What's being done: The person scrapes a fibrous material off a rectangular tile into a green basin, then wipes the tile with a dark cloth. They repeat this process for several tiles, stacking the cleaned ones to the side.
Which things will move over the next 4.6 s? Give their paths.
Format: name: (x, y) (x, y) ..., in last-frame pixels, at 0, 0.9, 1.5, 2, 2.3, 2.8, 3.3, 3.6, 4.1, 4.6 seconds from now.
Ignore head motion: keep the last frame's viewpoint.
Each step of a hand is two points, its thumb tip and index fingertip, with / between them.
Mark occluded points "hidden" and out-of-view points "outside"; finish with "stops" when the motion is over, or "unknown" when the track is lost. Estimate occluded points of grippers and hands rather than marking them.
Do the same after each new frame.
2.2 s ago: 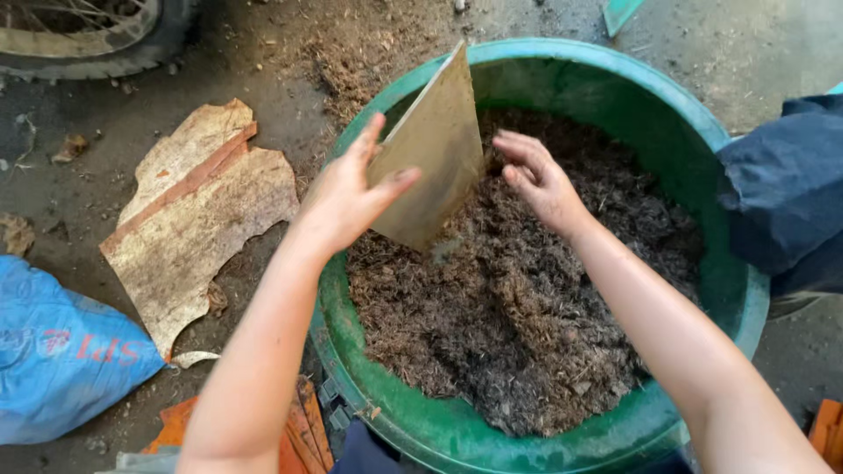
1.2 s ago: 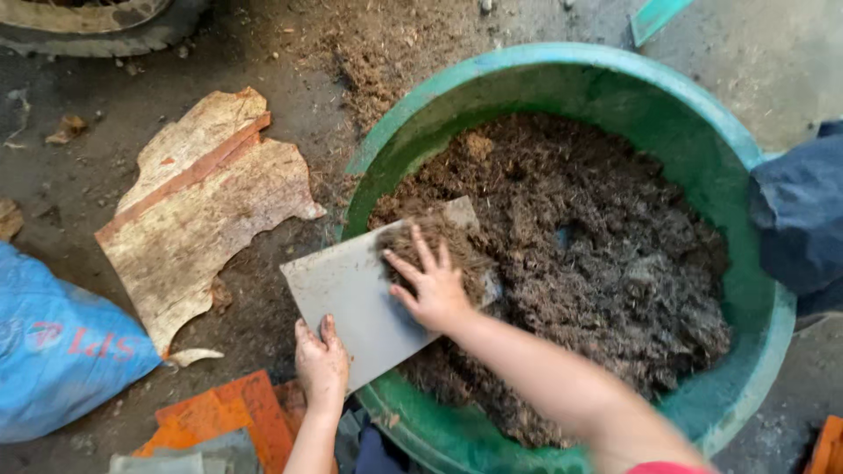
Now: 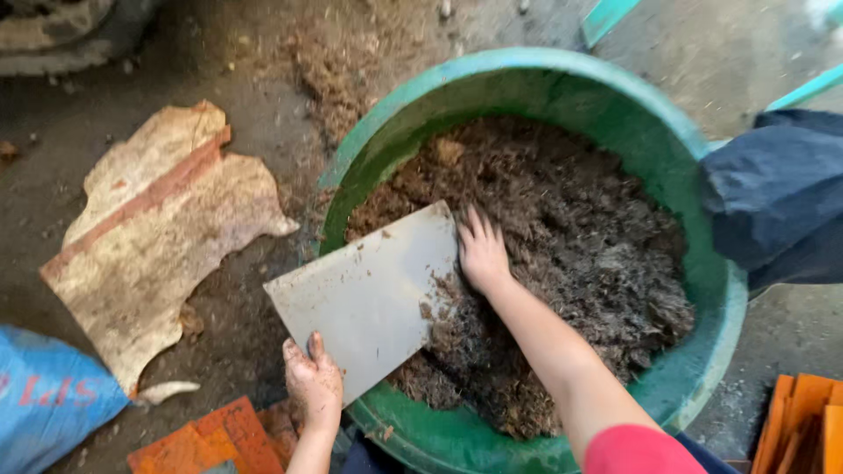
gray rectangular tile: (369, 298) (368, 300) (371, 298) (375, 291) (385, 284) (388, 284) (373, 289) (383, 289) (383, 288) (375, 292)
clump of brown fibrous material: (477, 230) (427, 231) (406, 235) (469, 273) (549, 266) (532, 248) (468, 228) (465, 290) (393, 300) (463, 225)
left hand: (314, 335)/(295, 338) (322, 337)/(316, 342) (321, 333)/(306, 335) (319, 327)/(307, 333) (326, 319)/(314, 324) (331, 320)/(321, 326) (324, 324)/(313, 330) stops
right hand: (459, 244)/(460, 223) (421, 222)/(423, 217) (397, 230)/(387, 229) (464, 284)/(464, 264) (527, 280)/(504, 259) (531, 278)/(544, 235) (457, 249)/(462, 229) (438, 298)/(441, 269) (384, 317)/(404, 282) (439, 237)/(450, 217)

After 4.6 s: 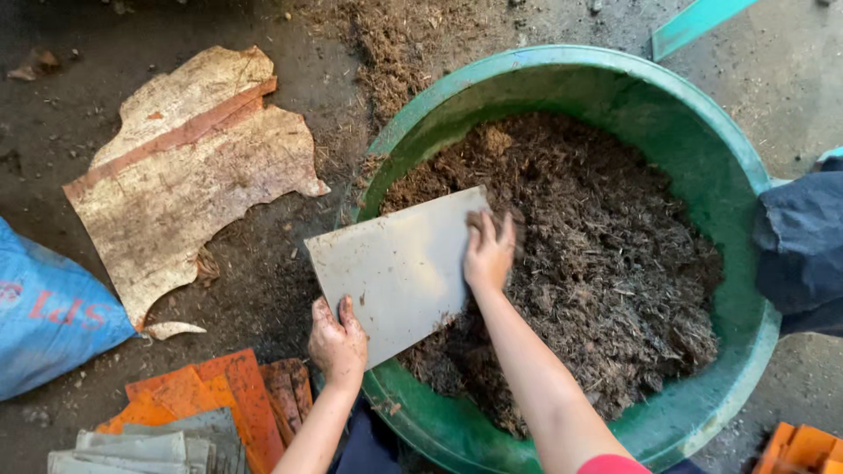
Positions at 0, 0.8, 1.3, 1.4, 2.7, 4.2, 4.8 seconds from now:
gray rectangular tile: (399, 273) (412, 272) (407, 270) (411, 267) (433, 249) (384, 395) (398, 213)
clump of brown fibrous material: (495, 221) (398, 208) (497, 237) (498, 253) (489, 234) hidden hidden
left hand: (346, 300)/(333, 299) (339, 299)/(335, 293) (333, 287)/(329, 284) (332, 283)/(330, 282) (380, 213)/(359, 202) (107, 213)/(209, 144) (82, 214)/(150, 151)
right hand: (470, 229)/(483, 211) (385, 204)/(385, 209) (479, 245)/(487, 222) (480, 267)/(490, 240) (468, 255)/(463, 230) (405, 281)/(380, 261) (436, 203)/(446, 197)

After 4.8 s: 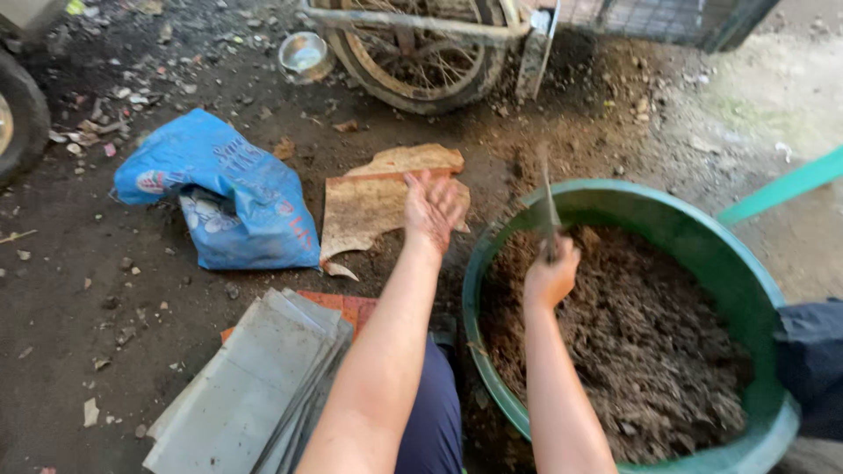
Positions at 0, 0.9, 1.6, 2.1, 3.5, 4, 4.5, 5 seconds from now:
gray rectangular tile: (549, 211) (518, 196) (232, 385) (244, 382) stops
green plastic basin: (630, 332) (630, 332) (630, 332) (630, 332) (630, 332) (630, 332) (624, 324) (624, 238)
left hand: (404, 174)/(426, 169) (470, 194)/(478, 181) (190, 382)/(165, 395) (598, 189)/(605, 218) (573, 270)/(555, 253) (574, 311)/(564, 293) (539, 332)/(557, 302) (558, 292)/(545, 251)
right hand: (555, 238)/(560, 239) (582, 193)/(577, 184) (709, 302)/(711, 280) (650, 292)/(680, 260) (576, 358)/(574, 332) (549, 354)/(545, 313) (561, 392)/(565, 354) (525, 355)/(534, 316)

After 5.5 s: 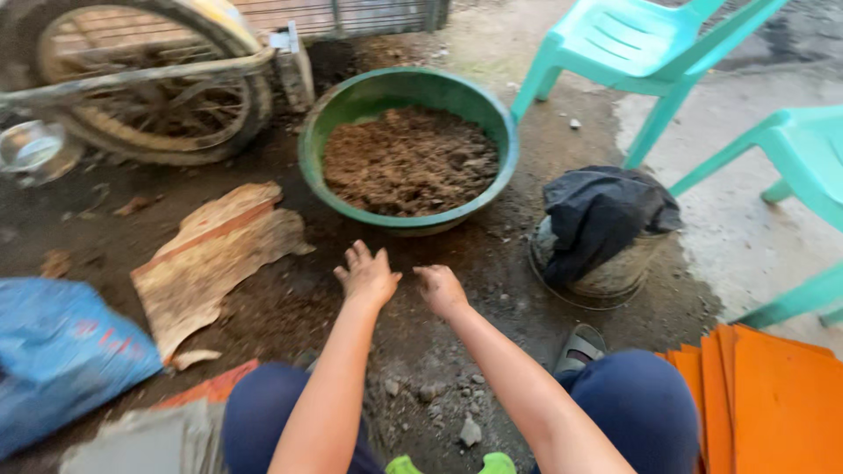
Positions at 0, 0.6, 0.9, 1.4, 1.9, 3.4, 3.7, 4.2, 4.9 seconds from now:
dark cloth: (606, 215) (606, 215) (606, 215) (604, 233) (499, 285) (428, 252) (478, 244) (345, 225) (347, 238)
dirty upturned bucket: (599, 261) (599, 261) (599, 261) (615, 284) (487, 262) (424, 369) stops
left hand: (398, 278)/(379, 252) (476, 295)/(445, 265) (543, 230)/(502, 217) (558, 221)/(527, 235) (457, 290)/(436, 292) (377, 285)/(355, 266) (330, 298)/(310, 285) (313, 279)/(291, 270) (329, 264)/(316, 254)
right hand: (414, 297)/(409, 267) (680, 203)/(701, 205) (689, 189)/(681, 204) (655, 209)/(638, 220) (534, 255)/(530, 247) (469, 249)/(474, 214) (477, 211)/(482, 203) (380, 176)/(379, 157) (419, 208)/(396, 208)

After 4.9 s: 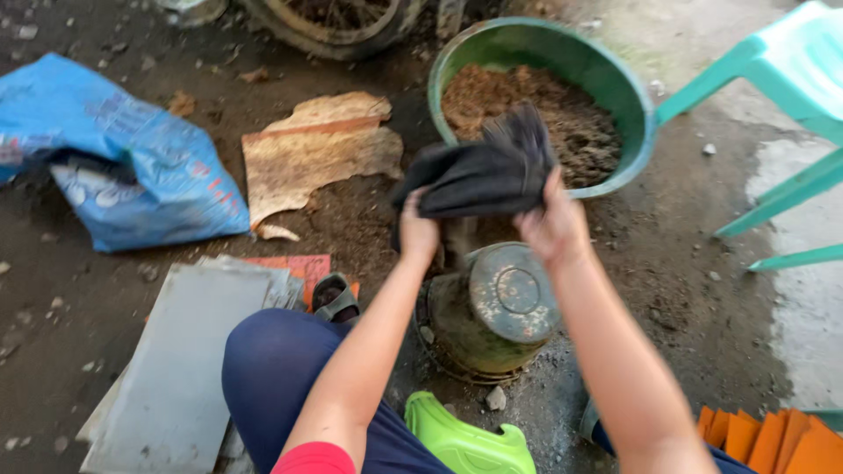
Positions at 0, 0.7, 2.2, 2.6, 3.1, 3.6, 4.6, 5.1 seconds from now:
gray rectangular tile: (171, 366) (171, 366) (171, 366) (171, 366) (191, 350) (199, 317) (206, 328) (117, 68)
dark cloth: (477, 174) (534, 229) (512, 281) (512, 281) (500, 260) (516, 271) (517, 280) (528, 260)
left hand: (440, 193)/(429, 179) (461, 278)/(465, 237) (250, 136)/(252, 114) (134, 366)/(64, 380) (142, 441)/(126, 456) (201, 375)/(144, 395) (183, 257)/(157, 261) outside
right hand: (555, 171)/(529, 163) (536, 248)/(563, 219) (618, 226)/(625, 175) (518, 259)/(526, 212) (490, 320)/(487, 262) (486, 321)/(480, 264) (489, 342)/(485, 279) (558, 279)/(552, 256)

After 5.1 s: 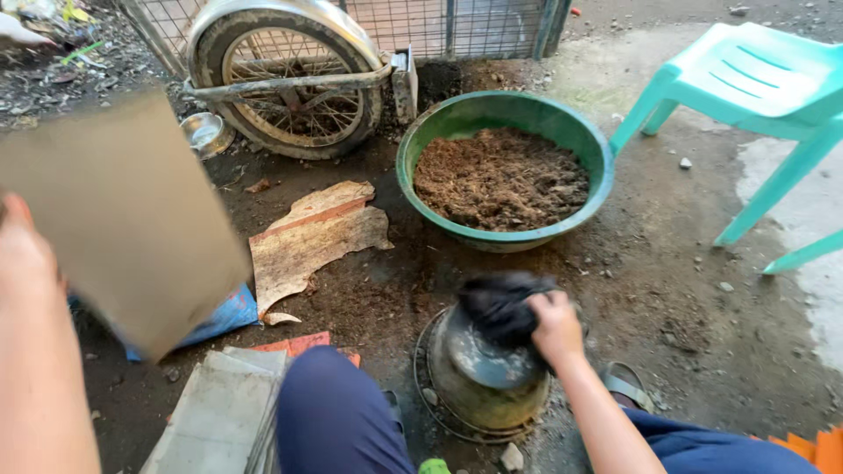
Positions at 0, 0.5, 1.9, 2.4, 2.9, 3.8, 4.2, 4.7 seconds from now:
gray rectangular tile: (125, 217) (450, 280) (488, 346) (471, 351) (482, 347) (487, 334) (475, 343) (467, 335)
dark cloth: (504, 307) (621, 284) (552, 253) (538, 344) (529, 283) (454, 354) (621, 331) (625, 343)
left hand: (15, 189)/(46, 178) (363, 303)/(364, 293) (410, 347)/(411, 348) (400, 355)/(404, 362) (404, 346)/(409, 347) (398, 347)/(409, 346) (398, 348)/(373, 339) (549, 343)/(575, 329)
right hand: (542, 320)/(530, 299) (635, 277)/(665, 263) (551, 273)/(537, 255) (530, 368)/(525, 355) (529, 320)/(516, 304) (431, 393)/(428, 381) (612, 332)/(613, 317) (637, 321)/(644, 315)

